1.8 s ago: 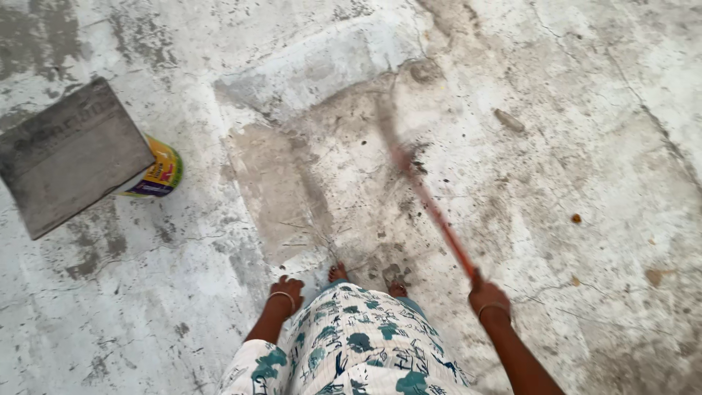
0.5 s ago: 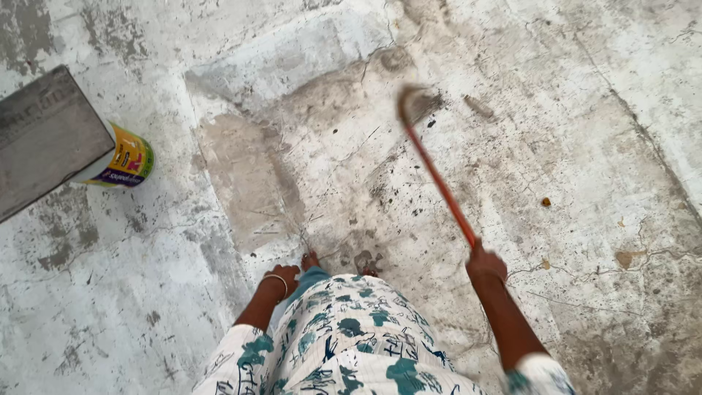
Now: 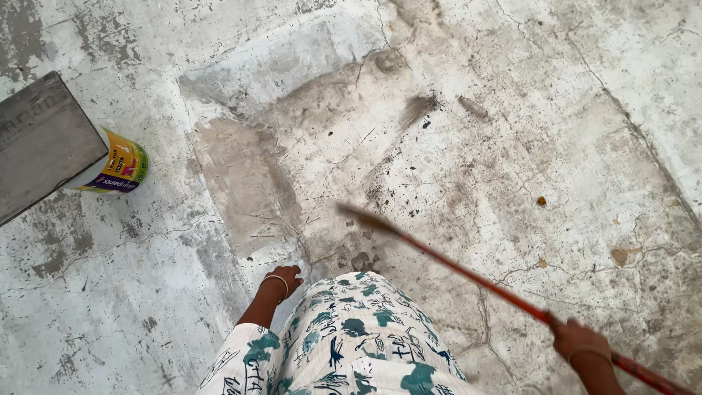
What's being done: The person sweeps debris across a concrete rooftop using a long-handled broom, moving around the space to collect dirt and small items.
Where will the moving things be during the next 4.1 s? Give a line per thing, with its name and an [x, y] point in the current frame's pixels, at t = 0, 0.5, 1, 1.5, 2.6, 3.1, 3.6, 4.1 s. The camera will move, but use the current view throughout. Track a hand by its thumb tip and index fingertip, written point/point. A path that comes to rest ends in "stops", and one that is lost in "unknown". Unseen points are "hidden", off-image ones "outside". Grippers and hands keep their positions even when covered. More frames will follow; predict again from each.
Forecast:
red long-handled broom: [510, 297] [471, 248] [418, 295] [435, 227] [383, 196] [332, 163] [415, 102] [439, 115]
left hand: [301, 281]/[297, 274] [312, 276]/[308, 267] [309, 282]/[308, 272] [298, 285]/[296, 274] [253, 198]/[253, 189] [236, 191]/[236, 184] [246, 141]/[246, 139] [285, 94]/[293, 86]
right hand: [550, 325]/[547, 312] [497, 287]/[498, 275] [432, 306]/[418, 291] [468, 272]/[463, 246] [388, 199]/[392, 200] [341, 169]/[333, 159] [418, 117]/[425, 124] [439, 121]/[446, 115]

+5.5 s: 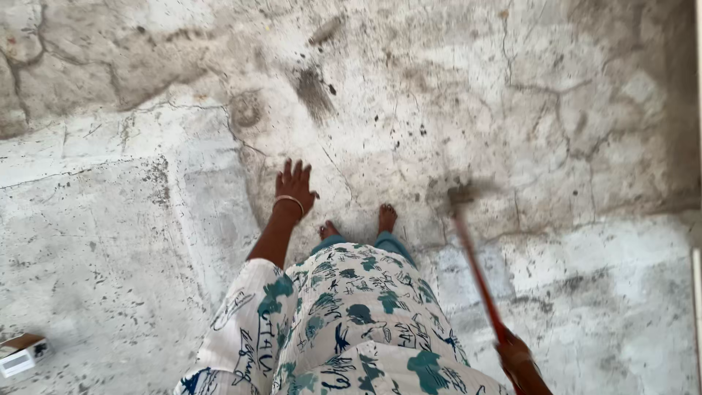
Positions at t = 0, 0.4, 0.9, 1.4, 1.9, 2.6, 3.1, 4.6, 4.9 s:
red long-handled broom: [486, 298] [411, 216] [472, 262] [474, 236] [430, 181] [524, 158] [551, 129] [564, 34] [667, 29]
left hand: [314, 192]/[306, 166] [313, 195]/[306, 167] [314, 191]/[305, 159] [304, 197]/[293, 167] [295, 199]/[286, 174] [353, 163]/[351, 152] [348, 160]/[341, 147] [375, 50]/[375, 57] [431, 15]/[425, 16]
right hand: [491, 337]/[498, 323] [427, 246]/[426, 224] [480, 282]/[477, 266] [476, 262]/[481, 245] [439, 204]/[441, 189] [532, 179]/[527, 164] [557, 159]/[556, 150] [571, 45]/[569, 37] [666, 35]/[660, 50]

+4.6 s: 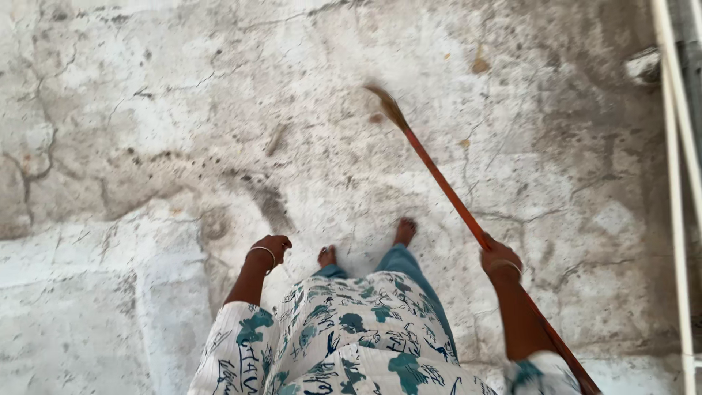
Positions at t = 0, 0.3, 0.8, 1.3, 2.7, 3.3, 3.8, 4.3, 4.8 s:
red long-handled broom: [477, 233] [577, 247] [483, 168] [562, 168] [400, 126] [340, 226] [304, 286] [227, 280] outside
small round brown piece of debris: [375, 118] [328, 96] [328, 96] [328, 96] [328, 96] [328, 96] [328, 96] [328, 96] hidden
left hand: [286, 247]/[289, 247] [339, 218]/[338, 212] [318, 232]/[313, 224] [290, 200]/[287, 191] [361, 260]/[356, 258] [371, 390]/[361, 389] [380, 387]/[373, 390] outside outside
right hand: [481, 248]/[484, 234] [572, 257]/[572, 265] [492, 176]/[489, 165] [520, 177]/[523, 169] [444, 137]/[424, 120] [347, 219]/[337, 222] [321, 269]/[295, 278] [253, 267]/[240, 258] outside

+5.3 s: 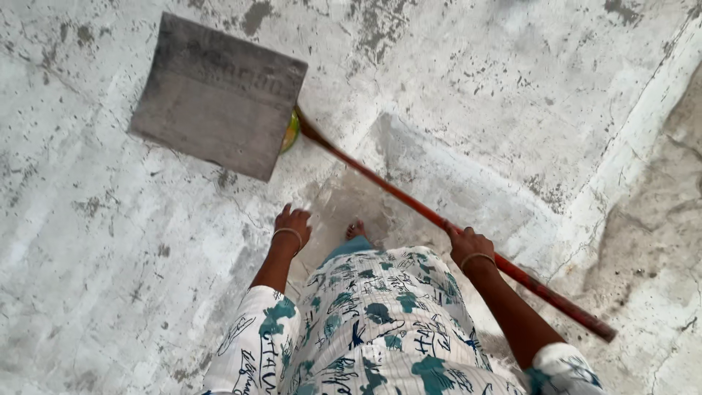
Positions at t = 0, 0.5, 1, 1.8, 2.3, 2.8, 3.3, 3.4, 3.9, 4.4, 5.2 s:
red long-handled broom: [443, 224] [427, 160] [428, 107] [362, 56] [400, 9] [412, 49] [419, 73] [445, 73] [442, 102] [487, 96] [435, 57]
left hand: [310, 228]/[308, 215] [327, 190]/[325, 176] [326, 150]/[324, 139] [289, 74]/[286, 60] [239, 58]/[237, 50] [272, 16]/[275, 8] outside outside outside outside outside
right hand: [460, 245]/[449, 220] [446, 182]/[437, 161] [445, 124]/[431, 107] [387, 69]/[375, 58] [402, 31]/[413, 20] [418, 67]/[420, 53] [440, 90]/[430, 74] [463, 89]/[454, 77] [469, 123]/[459, 109] [496, 130]/[503, 112] [454, 72]/[448, 66]

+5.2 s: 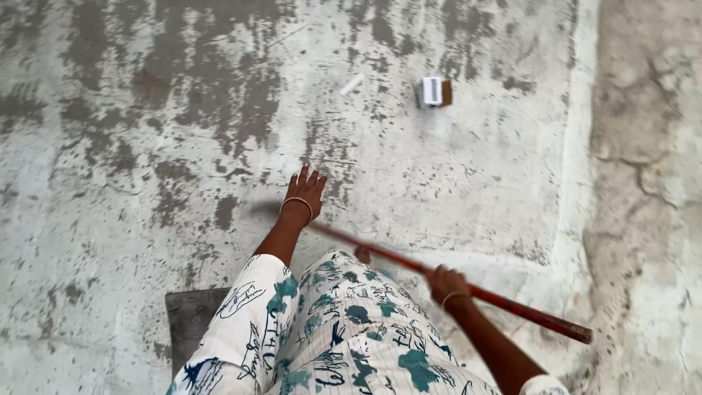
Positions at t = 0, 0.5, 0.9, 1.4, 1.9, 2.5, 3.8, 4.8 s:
red long-handled broom: [417, 267] [399, 226] [372, 191] [278, 174] [344, 109] [365, 166] [447, 210] [463, 170]
small white strip: [352, 83] [352, 83] [352, 83] outside outside outside stops
left hand: [316, 197]/[323, 175] [250, 227]/[247, 211] [213, 198]/[208, 185] [178, 169]/[189, 160] [169, 191]/[172, 183] [208, 145]/[207, 131] [303, 146]/[302, 131] [305, 136]/[305, 126]
right hand: [439, 281]/[429, 268] [418, 244]/[400, 222] [380, 201]/[375, 190] [295, 180]/[291, 173] [346, 122]/[350, 116] [371, 173]/[367, 166] [461, 225]/[456, 209] [468, 180]/[465, 172]

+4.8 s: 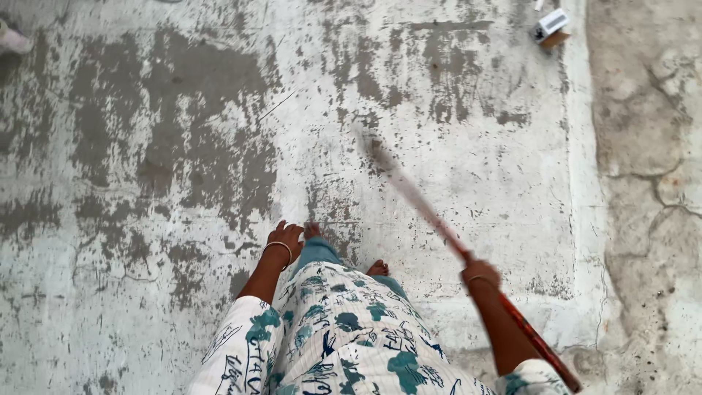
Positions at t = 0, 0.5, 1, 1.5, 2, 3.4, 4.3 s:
red long-handled broom: [463, 253] [344, 237] [409, 179] [339, 178] [364, 137] [370, 45] [346, 18]
left hand: [301, 243]/[300, 230] [262, 220]/[260, 208] [219, 209]/[217, 198] [219, 195]/[216, 186] [236, 136]/[235, 127] [197, 72]/[195, 65] [163, 47]/[162, 45]
right hand: [469, 265]/[466, 253] [355, 251]/[349, 233] [408, 202]/[418, 196] [344, 185]/[346, 184] [375, 147]/[367, 135] [367, 53]/[374, 58] [342, 28]/[351, 33]

